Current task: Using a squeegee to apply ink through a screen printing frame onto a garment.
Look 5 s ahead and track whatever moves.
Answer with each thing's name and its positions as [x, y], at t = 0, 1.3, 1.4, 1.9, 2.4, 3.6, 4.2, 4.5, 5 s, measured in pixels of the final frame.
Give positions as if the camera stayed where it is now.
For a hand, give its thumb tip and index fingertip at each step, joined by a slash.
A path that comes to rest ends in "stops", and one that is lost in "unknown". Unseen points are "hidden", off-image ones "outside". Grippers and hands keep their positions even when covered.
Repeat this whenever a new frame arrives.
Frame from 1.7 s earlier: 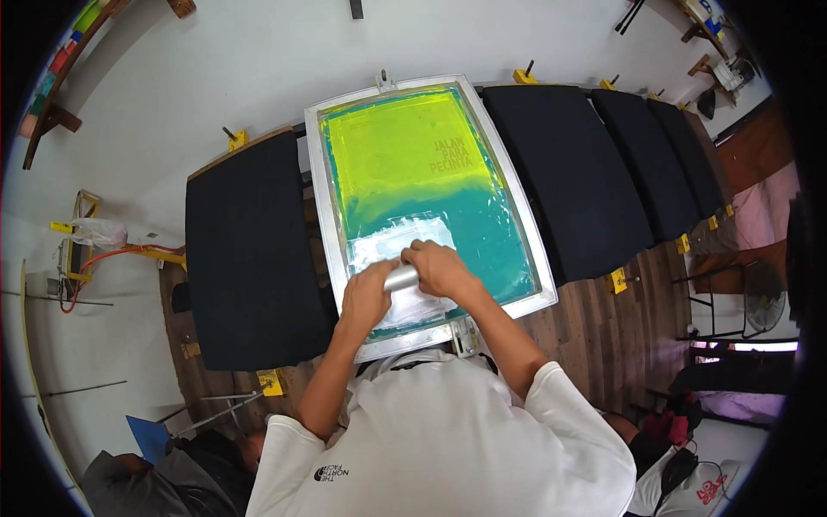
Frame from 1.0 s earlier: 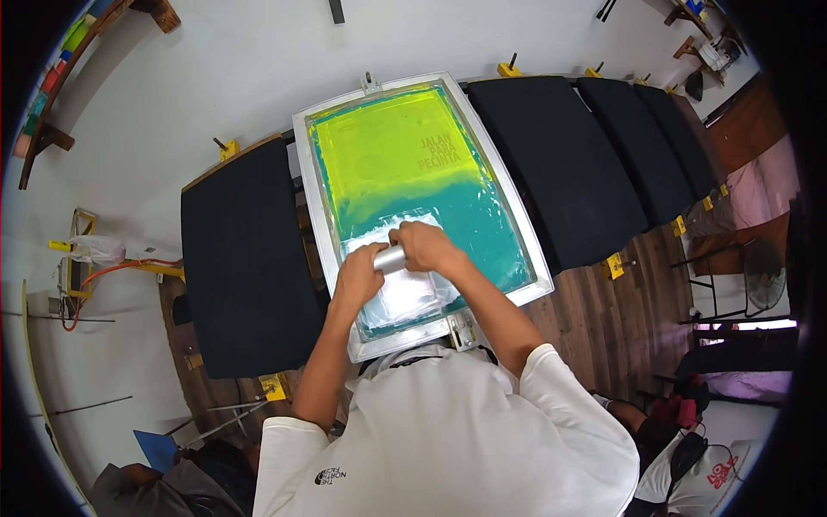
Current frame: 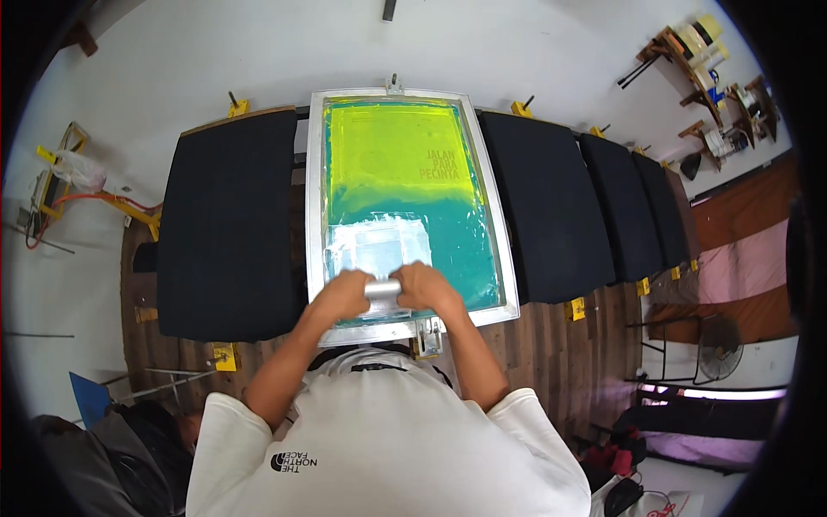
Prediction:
metal-handled squeegee: [381, 290] [368, 293] [376, 303] [396, 256] [391, 280] [387, 318] [385, 296] [385, 296] [380, 262]
left hand: [361, 300]/[375, 291] [352, 309]/[357, 288] [360, 319]/[364, 298] [375, 261]/[390, 251] [366, 286]/[384, 272] [361, 330]/[379, 303] [360, 317]/[377, 289] [357, 313]/[377, 284] [356, 287]/[374, 257]
right hand: [404, 298]/[395, 287] [384, 287]/[370, 280] [392, 293]/[380, 290] [415, 263]/[404, 249] [408, 289]/[397, 274] [409, 328]/[393, 304] [406, 314]/[393, 288] [405, 310]/[393, 285] [398, 273]/[386, 257]

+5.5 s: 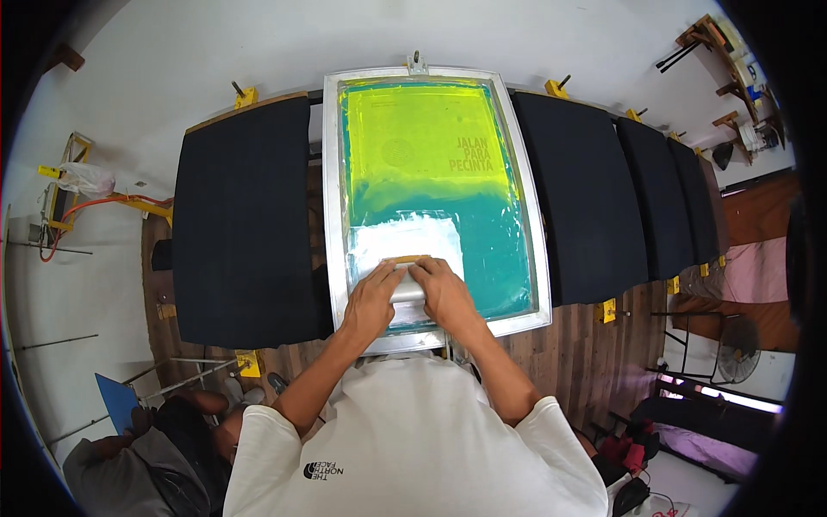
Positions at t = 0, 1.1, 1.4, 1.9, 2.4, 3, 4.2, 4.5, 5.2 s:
metal-handled squeegee: [407, 280] [411, 296] [409, 300] [412, 303] [411, 316] [412, 306] [407, 261] [408, 270] [410, 285]
left hand: [381, 297]/[401, 268] [383, 314]/[406, 287] [381, 319]/[406, 293] [386, 323]/[408, 299] [383, 338]/[408, 311] [385, 320]/[406, 296] [384, 275]/[401, 253] [384, 283]/[403, 261] [382, 307]/[404, 275]
right hand: [426, 286]/[415, 267] [430, 307]/[417, 283] [428, 313]/[417, 287] [430, 327]/[418, 294] [429, 327]/[419, 306] [434, 312]/[418, 294] [428, 268]/[414, 251] [431, 280]/[415, 261] [435, 300]/[416, 273]

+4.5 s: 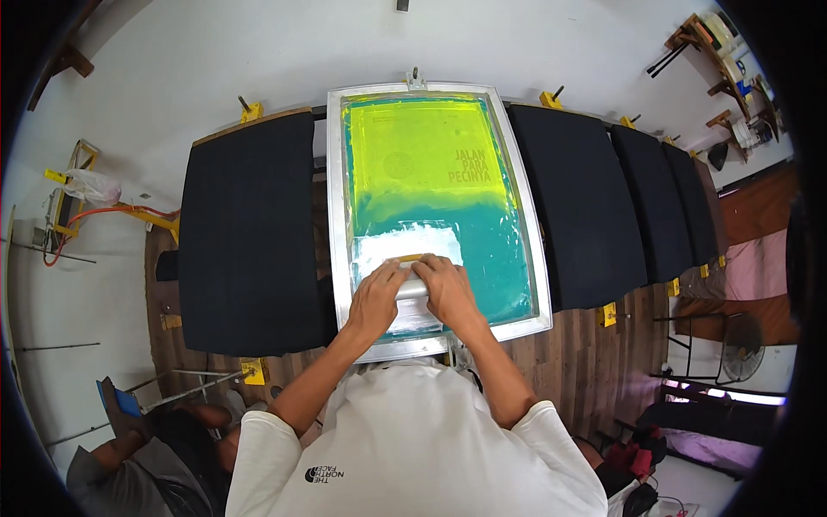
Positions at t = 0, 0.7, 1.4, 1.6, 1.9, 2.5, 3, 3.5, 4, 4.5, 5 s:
metal-handled squeegee: [411, 278] [413, 292] [413, 309] [413, 307] [414, 317] [414, 333] [407, 268] [417, 324] [409, 262] [421, 332] [411, 314]
left hand: [388, 290]/[405, 268] [386, 314]/[406, 282] [387, 331]/[408, 300] [387, 332]/[409, 304] [389, 337]/[409, 311] [389, 347]/[406, 319] [386, 272]/[403, 252] [394, 338]/[412, 310] [386, 269]/[403, 248] [395, 342]/[415, 318] [384, 333]/[402, 305]
right hand: [433, 287]/[417, 269] [437, 307]/[418, 281] [435, 322]/[418, 295] [434, 325]/[419, 298] [434, 333]/[420, 309] [437, 343]/[421, 317] [428, 273]/[414, 256] [442, 333]/[423, 312] [426, 267]/[416, 249] [440, 335]/[430, 320] [431, 329]/[418, 307]

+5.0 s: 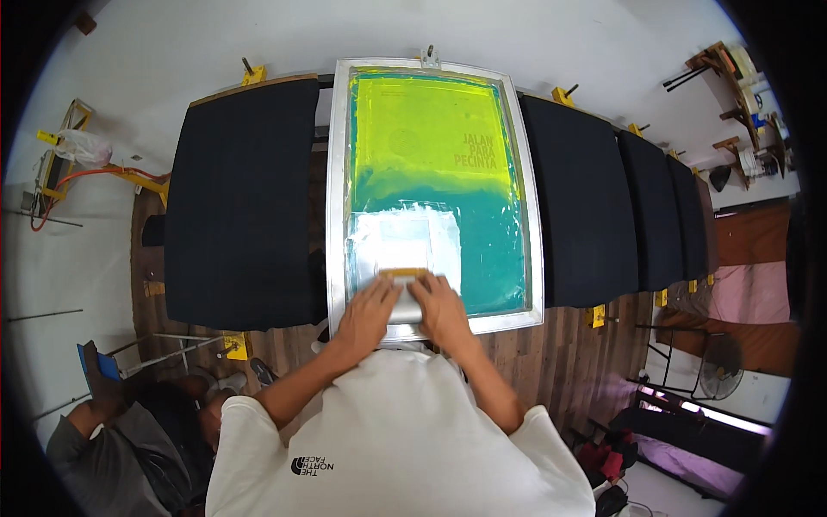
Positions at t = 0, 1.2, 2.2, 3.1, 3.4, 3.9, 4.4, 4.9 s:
metal-handled squeegee: [404, 296] [411, 298] [416, 244] [415, 322] [411, 318] [414, 315] stops
left hand: [376, 314]/[396, 287] [386, 307]/[402, 293] [393, 251]/[404, 239] [390, 337]/[406, 315] [399, 338]/[408, 310] [402, 330]/[408, 307] [396, 330]/[404, 307] [395, 327]/[403, 305]
right hand: [424, 314]/[413, 290] [435, 308]/[421, 290] [435, 249]/[424, 232] [436, 346]/[430, 310] [462, 354]/[464, 352] [463, 348]/[449, 354] [458, 344]/[449, 354] [453, 344]/[447, 359]

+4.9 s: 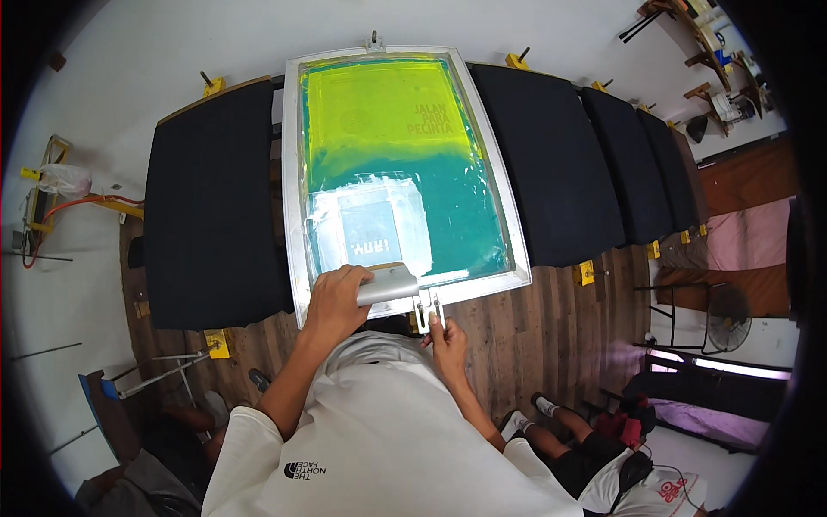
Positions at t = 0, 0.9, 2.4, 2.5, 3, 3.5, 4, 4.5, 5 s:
metal-handled squeegee: [377, 284] [380, 291] [379, 291] [378, 290] [376, 289] [378, 290] [365, 227] [376, 275] [366, 282]
left hand: [365, 303]/[369, 279] [364, 309]/[370, 279] [363, 312]/[369, 280] [362, 311]/[369, 280] [357, 304]/[368, 277] [361, 307]/[371, 282] [351, 240]/[361, 224] [358, 281]/[371, 265] [347, 297]/[357, 274]
right hand: [432, 316]/[430, 334] [435, 315]/[432, 333] [432, 317]/[432, 333] [431, 317]/[432, 334] [436, 325]/[453, 327] [400, 307]/[385, 277] [388, 234]/[377, 221] [397, 279]/[385, 265] [386, 285]/[371, 271]

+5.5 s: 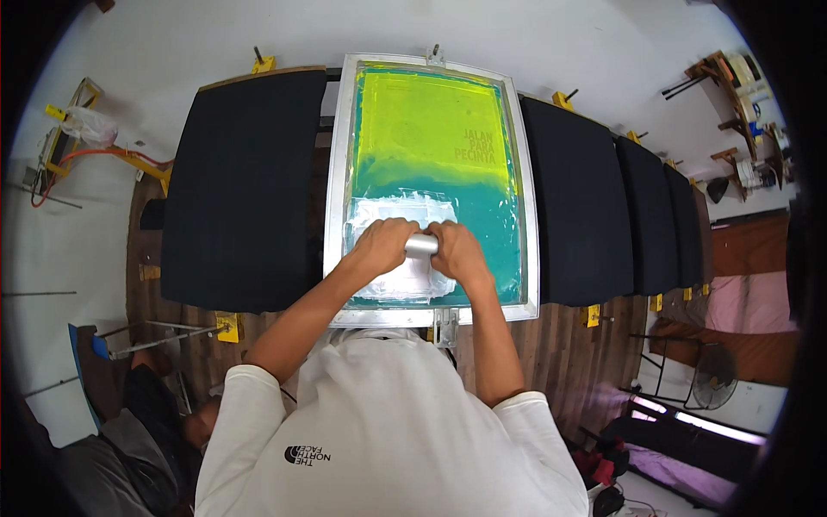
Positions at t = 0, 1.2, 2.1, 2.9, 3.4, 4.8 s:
metal-handled squeegee: [420, 243] [404, 246] [404, 259] [405, 254] [407, 239] [405, 266]
left hand: [401, 243]/[412, 236] [383, 248]/[401, 235] [382, 273]/[399, 250] [382, 256]/[401, 239] [386, 242]/[401, 235] [382, 279]/[398, 265]
right hand: [435, 253]/[429, 238] [422, 252]/[414, 238] [423, 276]/[413, 253] [422, 262]/[411, 242] [427, 246]/[413, 231] [422, 279]/[414, 263]

